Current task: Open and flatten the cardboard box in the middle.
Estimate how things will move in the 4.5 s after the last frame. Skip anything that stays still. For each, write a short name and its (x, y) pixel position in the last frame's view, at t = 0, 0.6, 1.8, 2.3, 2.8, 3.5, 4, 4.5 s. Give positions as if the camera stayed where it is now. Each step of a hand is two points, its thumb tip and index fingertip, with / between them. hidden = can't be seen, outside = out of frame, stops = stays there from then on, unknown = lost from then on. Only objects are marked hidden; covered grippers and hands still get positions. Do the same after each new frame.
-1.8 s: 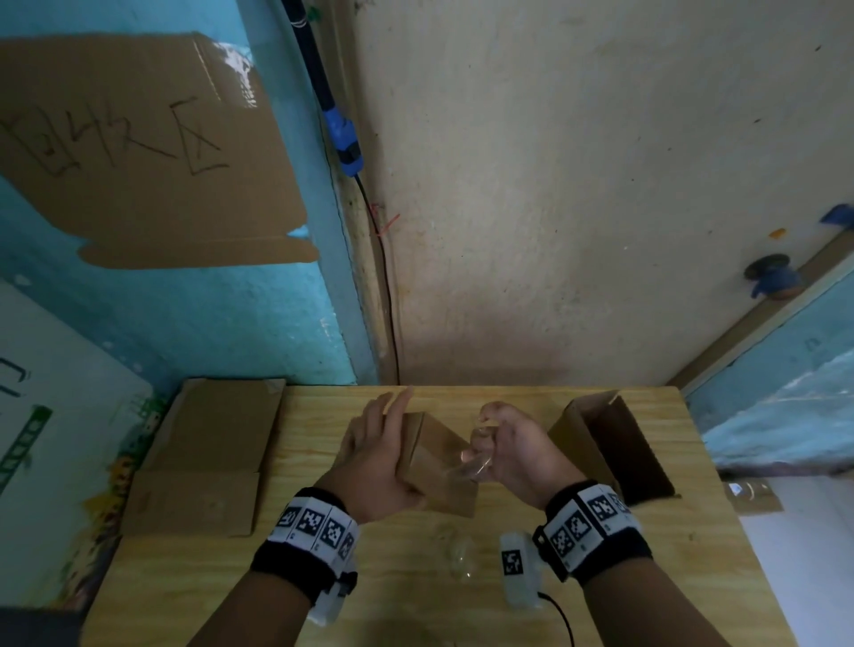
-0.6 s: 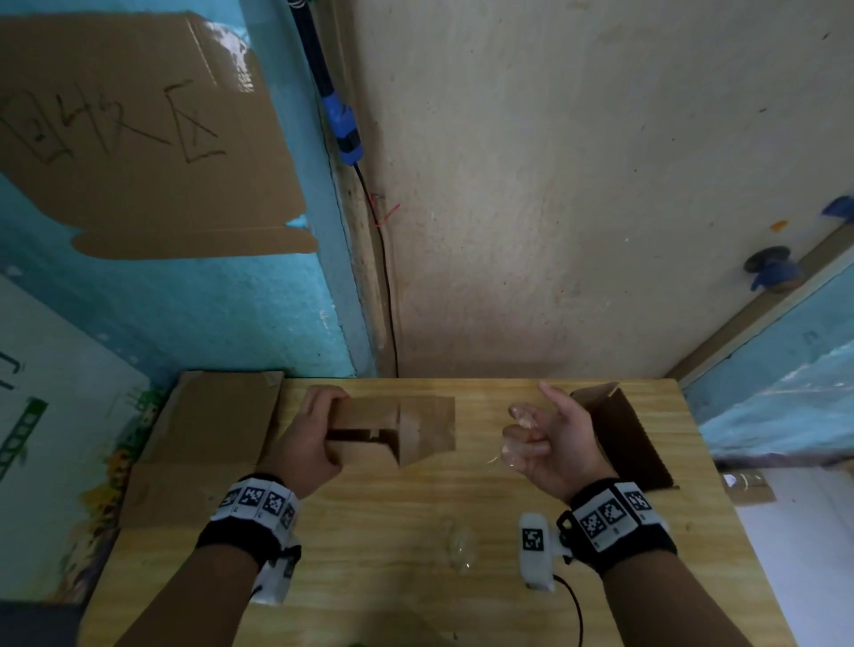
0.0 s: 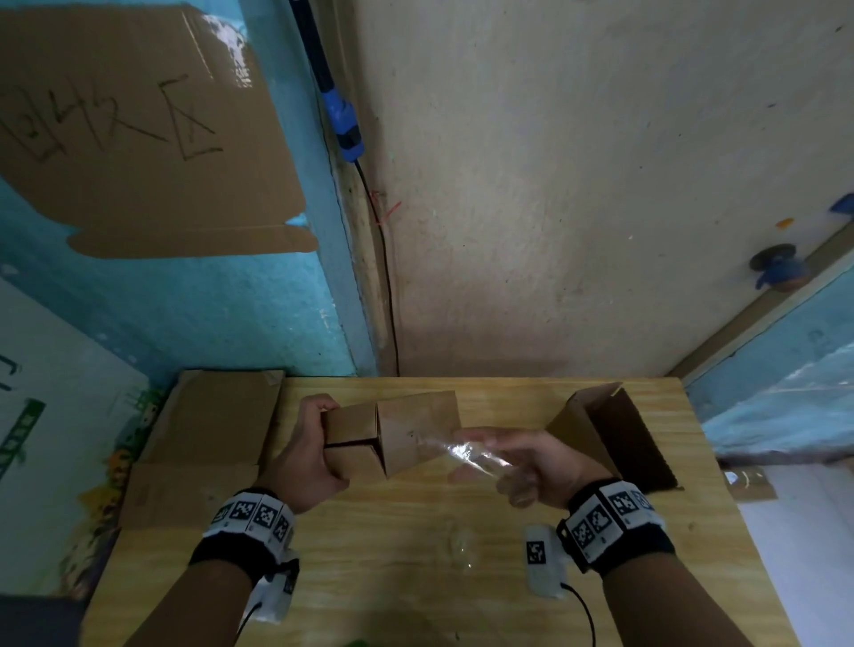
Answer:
small brown cardboard box: (387, 435) (378, 434) (389, 457) (408, 476) (422, 448) (424, 448) (429, 433) (425, 441)
clear tape strip: (476, 458) hidden (455, 540) (460, 549) stops
left hand: (347, 480)/(338, 410) (342, 492)/(326, 421) (364, 517)/(341, 448) (367, 530)/(362, 459) (395, 498)/(377, 435) (390, 437)/(405, 456) (397, 448)/(388, 435) (391, 483)/(400, 449)
right hand: (480, 447)/(454, 439) (508, 399)/(532, 420) (478, 537)/(457, 534) (454, 517)/(452, 447) (440, 486)/(458, 425) (440, 482)/(467, 409) (455, 443)/(478, 409) (477, 415)/(490, 408)

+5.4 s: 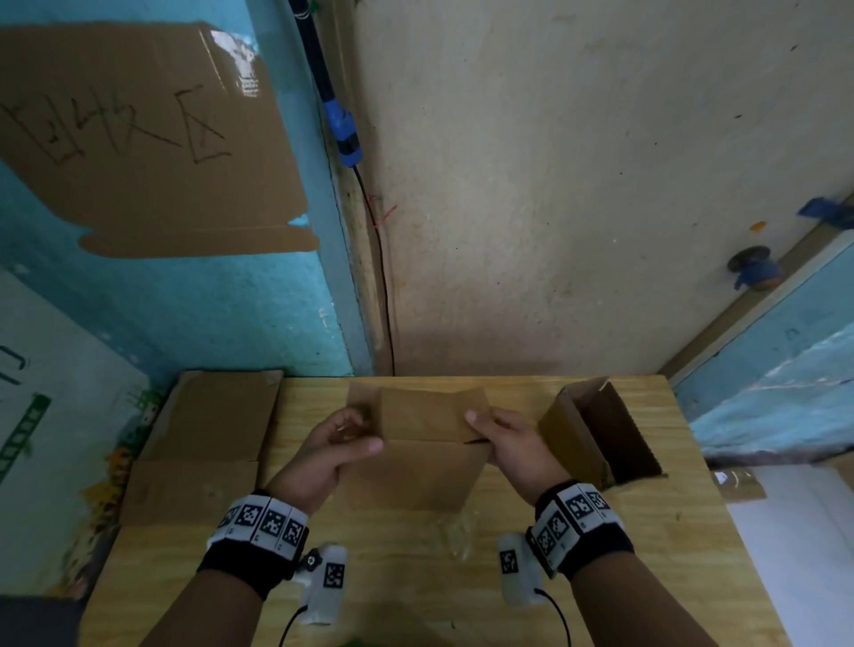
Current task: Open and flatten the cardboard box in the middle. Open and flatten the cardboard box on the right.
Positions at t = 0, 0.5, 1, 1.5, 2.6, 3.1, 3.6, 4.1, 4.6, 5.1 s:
small brown cardboard box: (416, 444) (418, 440) (419, 446) (414, 404) (256, 420) (212, 444) (187, 443) (189, 433) stops
left hand: (384, 447)/(371, 435) (410, 492)/(373, 396) (394, 462)/(363, 455) (381, 451)/(359, 405) (230, 468)/(220, 457) (188, 483)/(169, 491) (153, 483)/(126, 501) (244, 487)/(174, 457) (247, 456)/(194, 486) (236, 464)/(222, 462)
right hand: (470, 407)/(457, 416) (456, 437)/(446, 420) (451, 417)/(464, 408) (462, 392)/(453, 388) (403, 418)/(396, 430) (398, 442)/(388, 449) (390, 439)/(390, 447) (369, 411)/(366, 423) (392, 416)/(387, 430) (392, 423)/(391, 423)

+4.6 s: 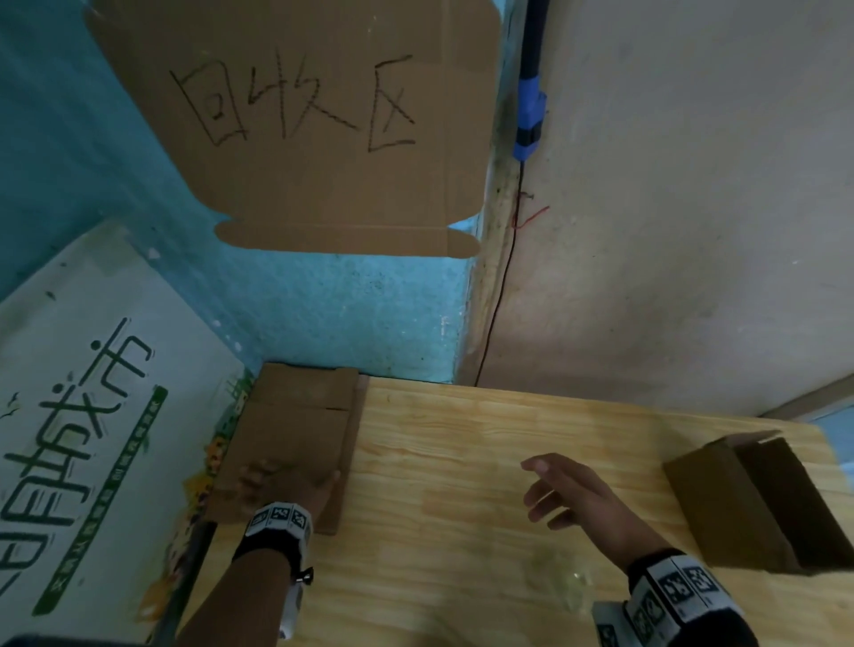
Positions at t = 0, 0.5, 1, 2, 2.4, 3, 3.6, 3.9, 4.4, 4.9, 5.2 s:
open-topped brown cardboard box: (757, 503) (757, 503) (757, 503) (732, 492) (681, 474) (628, 462) (626, 476) (624, 479) (638, 484) (631, 490) (673, 448)
clear tape strip: hidden hidden hidden hidden hidden (659, 457) (655, 484) (652, 486) (660, 480) (637, 454) (595, 458)
left hand: (346, 463)/(288, 483) (333, 468)/(317, 462) (357, 463)/(337, 482) (590, 456)/(575, 444) (651, 490)/(638, 469) (678, 531)/(617, 413) (627, 475)/(627, 474) (613, 471)/(615, 481) (625, 471)/(631, 482) (632, 461)/(612, 438) (589, 461)/(578, 445)
right hand: (540, 459)/(520, 467) (538, 467)/(523, 459) (595, 476)/(623, 424) (779, 522)/(833, 474) (751, 535)/(772, 485) (690, 536)/(695, 452) (690, 548)/(694, 459) (691, 554)/(691, 458) (696, 545)/(695, 461) (692, 522)/(684, 459) (768, 459)/(730, 425)

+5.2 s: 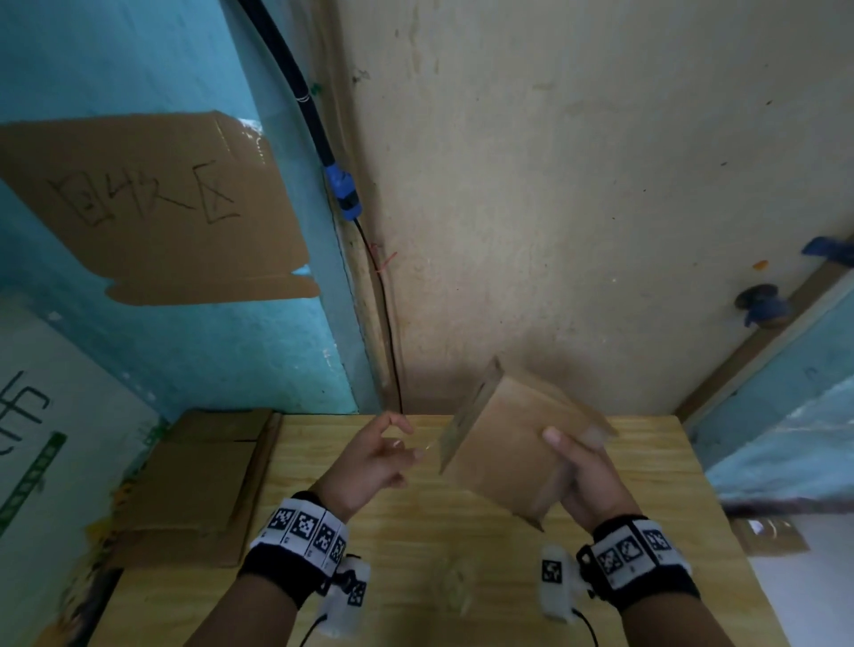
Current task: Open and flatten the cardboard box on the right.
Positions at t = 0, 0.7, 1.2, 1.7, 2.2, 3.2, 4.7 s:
open-topped brown cardboard box: (520, 442) (536, 415) (532, 460) (524, 469) (511, 478) (485, 476) (443, 467)
clear tape strip: (426, 450) (407, 537) (402, 531) hidden hidden hidden hidden
left hand: (420, 452)/(412, 440) (383, 532)/(396, 502) (396, 510)/(388, 525) (388, 541)/(396, 523) (387, 599)/(408, 582) (393, 545)/(403, 515) (407, 470)/(407, 453)
right hand: (541, 430)/(537, 411) (567, 401)/(556, 397) (557, 444)/(557, 432) (550, 451)/(549, 438) (529, 460)/(535, 445) (508, 460)/(509, 438) (469, 464)/(460, 458)

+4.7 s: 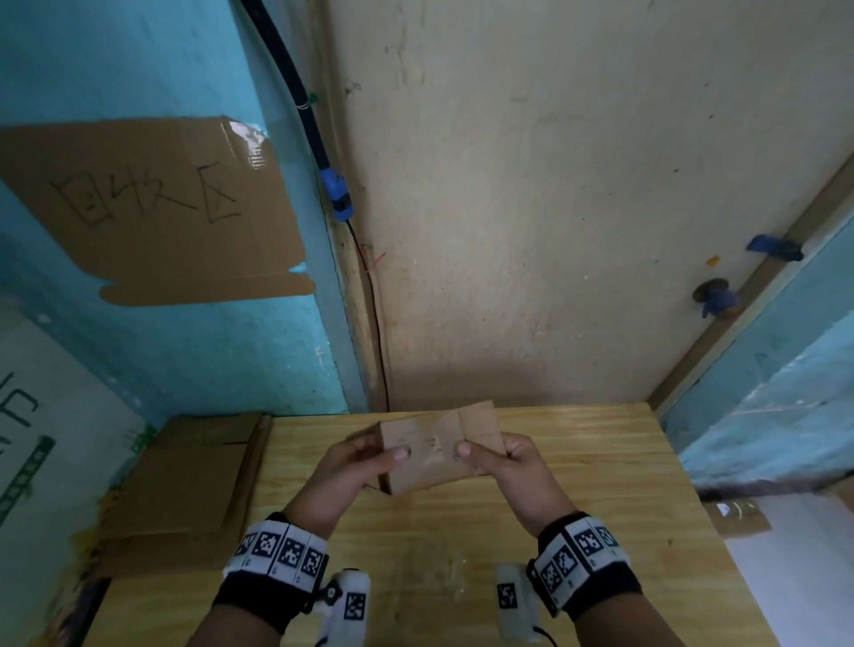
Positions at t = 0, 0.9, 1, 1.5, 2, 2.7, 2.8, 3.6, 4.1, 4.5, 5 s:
open-topped brown cardboard box: (439, 448) (445, 461) (445, 463) (418, 439) (425, 450) (415, 455) (408, 459) (392, 487) (373, 457) (255, 464) (191, 482)
left hand: (406, 451)/(404, 437) (418, 501)/(426, 476) (405, 498)/(418, 473) (393, 460)/(385, 435) (381, 452)/(371, 421) (379, 465)/(387, 460) (376, 478)/(378, 457) (340, 473)/(327, 419) (332, 498)/(338, 489) (220, 511)/(223, 512) (156, 533)/(133, 536)
right hand: (464, 444)/(454, 440) (509, 423)/(484, 431) (520, 416)/(479, 426) (469, 468)/(481, 436) (473, 460)/(466, 459) (455, 474)/(447, 466) (450, 476)/(441, 471) (432, 476)/(418, 469) (419, 458)/(408, 456) (412, 469)/(400, 472) (400, 473)/(390, 482)

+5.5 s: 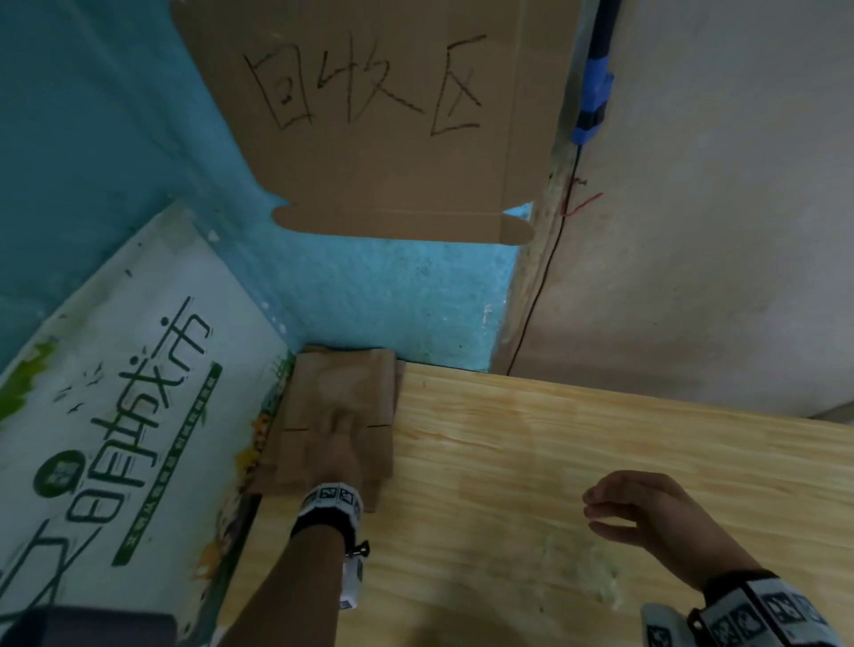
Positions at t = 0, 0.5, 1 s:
left hand: (347, 452)/(336, 422) (386, 443)/(356, 409) (387, 448)/(346, 390)
right hand: (604, 491)/(596, 500) (590, 483)/(573, 485) (567, 457)/(549, 458)

